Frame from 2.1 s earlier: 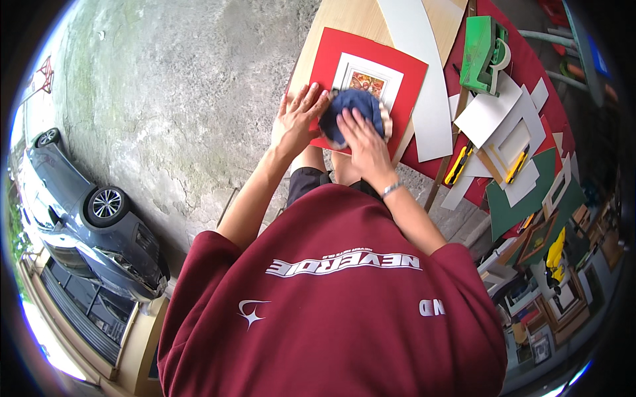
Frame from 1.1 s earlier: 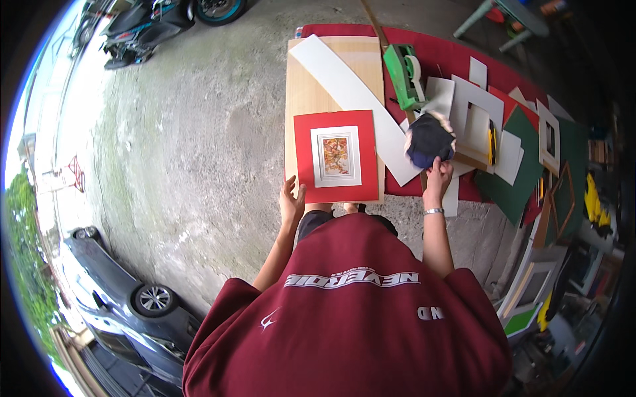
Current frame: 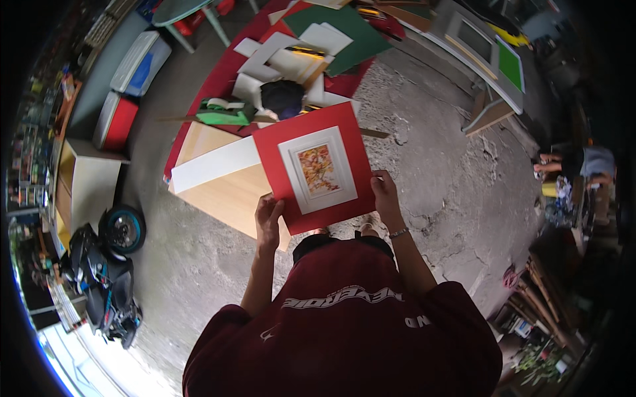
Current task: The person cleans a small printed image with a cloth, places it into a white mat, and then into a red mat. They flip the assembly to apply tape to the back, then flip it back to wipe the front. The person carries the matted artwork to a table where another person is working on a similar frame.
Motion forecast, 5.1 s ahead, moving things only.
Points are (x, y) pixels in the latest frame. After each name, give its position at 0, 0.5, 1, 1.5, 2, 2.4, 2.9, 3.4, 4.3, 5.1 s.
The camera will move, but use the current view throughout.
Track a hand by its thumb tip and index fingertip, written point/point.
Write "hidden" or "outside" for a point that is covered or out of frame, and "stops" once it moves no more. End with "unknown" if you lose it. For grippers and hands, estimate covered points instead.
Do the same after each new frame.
red-matted artwork: (317, 169) (478, 186) (538, 210) (538, 211) (557, 202) (568, 192) (573, 179) (571, 138) (569, 102) (578, 109)
left hand: (281, 202)/(278, 196) (445, 185)/(444, 176) (524, 193)/(524, 189) (535, 191)/(532, 190) (555, 185)/(553, 184) (565, 178)/(563, 177) (569, 163)/(568, 163) (564, 133)/(562, 130) (563, 95)/(562, 95) (573, 96)/(573, 97)
right hand: (371, 177)/(368, 176) (494, 221)/(492, 218) (536, 243)/(535, 241) (530, 240)/(529, 239) (551, 226)/(549, 225) (567, 213)/(566, 213) (575, 199)/(575, 198) (582, 162)/(582, 160) (577, 119)/(576, 118) (583, 123)/(582, 123)

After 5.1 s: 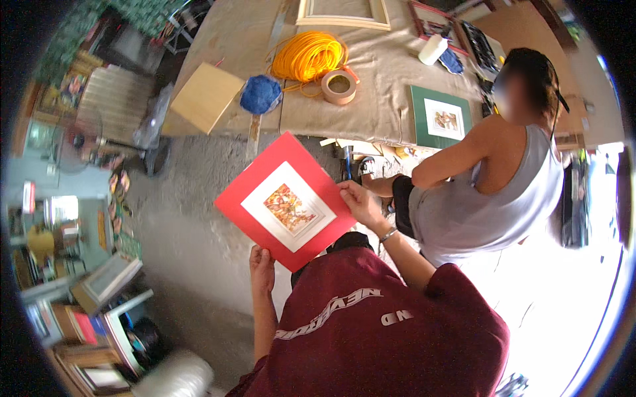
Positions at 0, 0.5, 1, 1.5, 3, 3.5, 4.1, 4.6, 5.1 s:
red-matted artwork: (288, 206) (299, 154) (314, 112) (313, 89) (372, 72) (333, 40) (345, 53) (408, 56) (410, 53)
coil of orange cord: (308, 57) (308, 57) (308, 57) (308, 57) (308, 57) (308, 57) (308, 57) (308, 57) (296, 68)
roll of brown tape: (339, 86) (339, 86) hidden hidden (289, 104) (288, 82) stops
left hand: (265, 249)/(265, 242) (246, 170)/(254, 168) (304, 120)/(306, 120) (311, 99)/(312, 98) (291, 92)/(299, 89) (290, 63)/(294, 61) (312, 76)/(314, 73) (309, 83)/(313, 51) (281, 69)/(274, 55)
right hand: (342, 192)/(339, 188) (355, 176)/(350, 173) (361, 127)/(355, 124) (365, 104)/(361, 102) (401, 100)/(398, 99) (366, 66)/(363, 67) (375, 75)/(375, 73) (433, 82)/(432, 80) (435, 81)/(436, 79)

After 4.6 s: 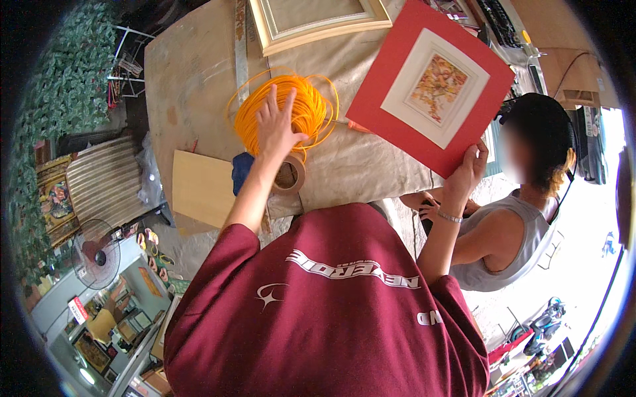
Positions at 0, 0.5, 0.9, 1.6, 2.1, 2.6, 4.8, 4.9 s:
red-matted artwork: (436, 88) (441, 88) (446, 91) (444, 86) (380, 129) (362, 139) (367, 151) (367, 151)
coil of orange cord: (280, 114) (275, 119) (191, 125) (208, 125) stops
orange-handled tool: (358, 127) (358, 127) (358, 127) (356, 131) (278, 116) (267, 112) stops
left hand: (303, 135)/(290, 91) (256, 125)/(237, 107) (166, 139)/(147, 147) (337, 134)/(338, 122) (259, 122)/(258, 119) (302, 148)/(296, 139) (308, 193)/(294, 186) (296, 199)/(282, 193)
right hand: (473, 144)/(471, 135) (478, 148)/(476, 139) (481, 153)/(481, 144) (483, 151)/(484, 141) (437, 155)/(431, 150) (406, 152)/(409, 147) (403, 156)/(409, 154) (405, 156)/(409, 154)

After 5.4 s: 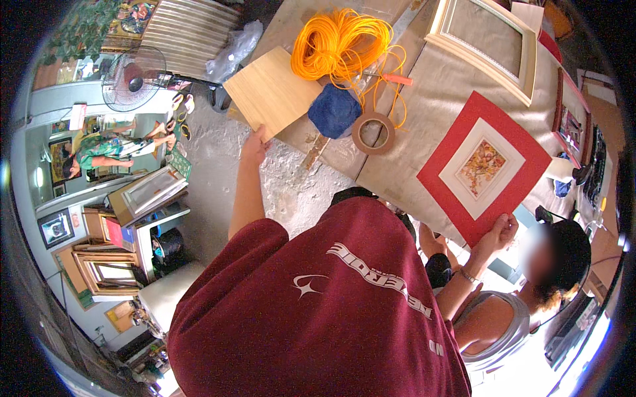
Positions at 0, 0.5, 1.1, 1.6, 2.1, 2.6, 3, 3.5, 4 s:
red-matted artwork: (481, 167) (477, 150) (469, 162) (446, 177) (439, 174) stops
light wooden backing board: (272, 92) (254, 77) (404, 114) hidden hidden hidden hidden hidden hidden
left hand: (261, 125)/(263, 125) (192, 148)/(200, 129) (359, 146)/(367, 145) (392, 194)/(389, 170) (388, 200)/(389, 177) (388, 194)/(389, 175) (386, 193)/(388, 177) stops
right hand: (505, 214)/(504, 212) (505, 204)/(504, 198) (496, 201)/(497, 194) (467, 210)/(471, 209) (440, 223)/(459, 223) (436, 231)/(451, 225) (436, 231)/(449, 226) (436, 231)/(445, 230) (436, 232)/(444, 231)

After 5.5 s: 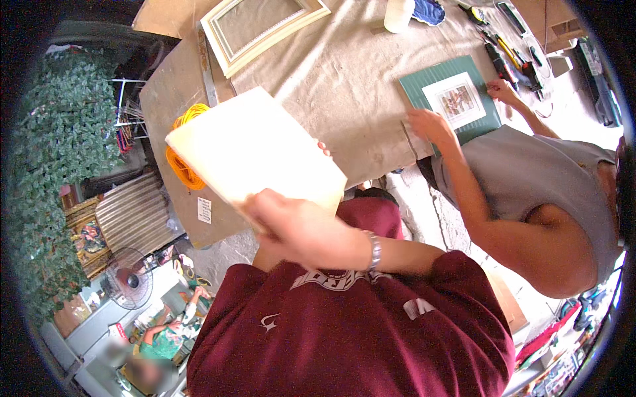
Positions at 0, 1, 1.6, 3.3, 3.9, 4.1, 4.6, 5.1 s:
left hand: (281, 150)/(311, 143) (303, 173)/(298, 171) (324, 207)/(307, 194) (323, 199)/(310, 195) (307, 212)/(305, 209) (306, 224)/(305, 222) (312, 229)/(312, 226) (330, 258)/(328, 256)
right hand: (267, 233)/(259, 212) (377, 146)/(381, 140) (379, 186)/(391, 173) (386, 178)/(386, 173) (373, 214)/(378, 212) (383, 246)/(386, 245) (376, 264)/(379, 259) (372, 278)/(373, 277)

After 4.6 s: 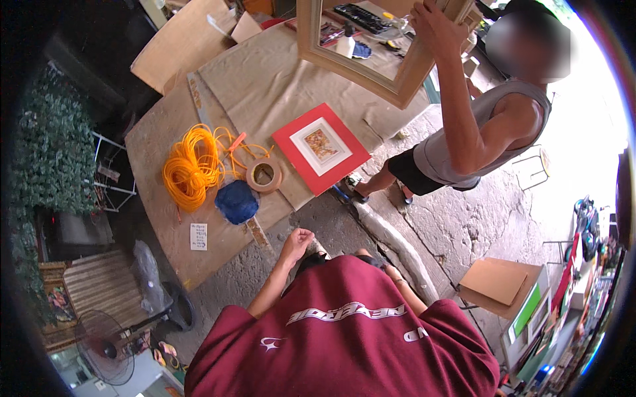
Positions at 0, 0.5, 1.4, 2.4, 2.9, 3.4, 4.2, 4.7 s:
red-matted artwork: (321, 146) (321, 146) (318, 143) (233, 96) (251, 89) stops
left hand: (312, 235)/(309, 235) (336, 264)/(333, 265) (306, 178)/(307, 183) (222, 120)/(224, 122) (276, 125)/(275, 124) (309, 169)/(306, 166) (309, 163)/(304, 164) (307, 163)/(302, 164)
right hand: (378, 272)/(378, 268) (380, 288)/(380, 289) (382, 273)/(383, 274) (366, 256)/(368, 258) (370, 262)/(371, 264) (371, 246)/(371, 249) (393, 246)/(392, 253) (389, 243)/(389, 250)

